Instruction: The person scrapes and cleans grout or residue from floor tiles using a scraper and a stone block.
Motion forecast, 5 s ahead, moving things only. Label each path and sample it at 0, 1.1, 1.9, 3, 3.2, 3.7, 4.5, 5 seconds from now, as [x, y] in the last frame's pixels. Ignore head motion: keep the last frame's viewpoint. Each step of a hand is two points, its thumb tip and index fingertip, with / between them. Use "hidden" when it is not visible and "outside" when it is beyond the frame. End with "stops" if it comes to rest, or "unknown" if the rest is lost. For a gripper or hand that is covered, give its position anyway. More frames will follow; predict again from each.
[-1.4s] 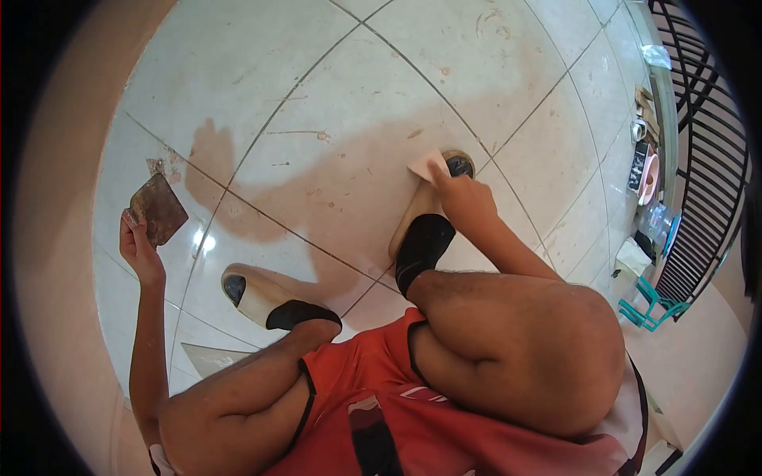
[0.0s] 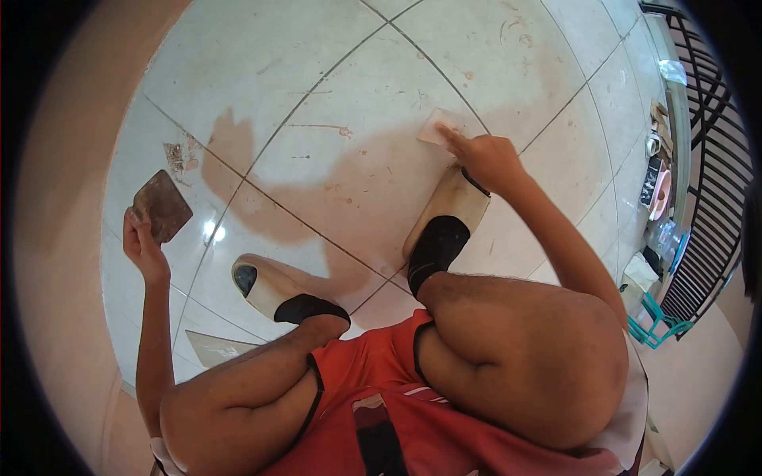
wide rusty metal scraper: [162, 207] [211, 210] [211, 198] [208, 227] [203, 235] [215, 235] [200, 236] [193, 232]
small shiny putty knife: [442, 129] [404, 85] [303, 105] [374, 143] [353, 134] [333, 128] [282, 126] [350, 169]
left hand: [136, 216]/[145, 209] [195, 226]/[195, 212] [191, 215]/[191, 203] [193, 245]/[189, 232] [189, 255]/[184, 241] [198, 254]/[194, 238] [185, 255]/[182, 242] [179, 249]/[177, 239]
right hand: [458, 151]/[444, 129] [417, 99]/[401, 88] [325, 112]/[308, 103] [393, 157]/[374, 138] [379, 152]/[365, 134] [356, 146]/[340, 127] [306, 141]/[295, 126] [370, 183]/[346, 167]

